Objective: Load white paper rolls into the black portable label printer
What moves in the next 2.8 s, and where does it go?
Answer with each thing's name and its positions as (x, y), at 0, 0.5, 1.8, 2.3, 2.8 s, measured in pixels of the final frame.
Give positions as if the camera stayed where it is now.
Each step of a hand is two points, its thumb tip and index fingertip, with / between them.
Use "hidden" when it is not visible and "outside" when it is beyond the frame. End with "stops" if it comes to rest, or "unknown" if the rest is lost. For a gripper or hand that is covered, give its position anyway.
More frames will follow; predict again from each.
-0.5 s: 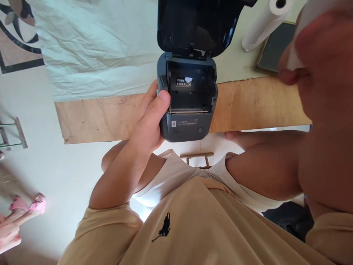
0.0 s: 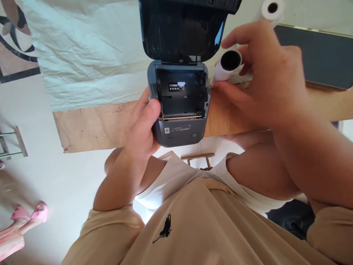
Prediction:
black portable label printer: (179, 98) (180, 100) (188, 103) (186, 104) (187, 109)
white paper roll with narrow core: (269, 14) (269, 14) (198, 93) (185, 113) (185, 136)
left hand: (126, 98)/(173, 85) (147, 100)/(176, 84) (166, 73)/(171, 46) (163, 29)/outside (174, 91)/(165, 18)

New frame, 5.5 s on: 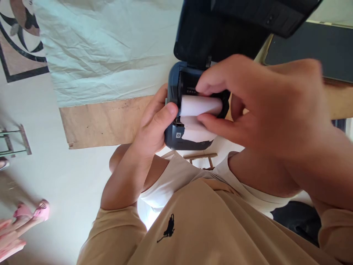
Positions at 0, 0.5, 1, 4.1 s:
black portable label printer: (197, 102) (192, 95) (194, 95) (198, 99)
white paper roll with wide black core: (239, 62) (239, 62) (239, 62) (200, 122)
white paper roll with narrow core: (201, 106) (231, 69) (265, 30) (265, 30)
left hand: (185, 102)/(191, 92) (150, 95)/(183, 93) (157, 95)/(183, 92) (199, 122)/(192, 81)

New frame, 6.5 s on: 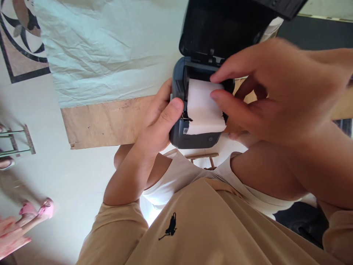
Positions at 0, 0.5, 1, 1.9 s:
black portable label printer: (201, 99) (198, 102) (193, 94) (189, 93)
white paper roll with wide black core: (205, 99) (231, 82) (265, 60) (231, 62)
left hand: (168, 90)/(197, 85) (168, 82)/(201, 85) (143, 68)/(187, 80) (142, 74)/(181, 83)

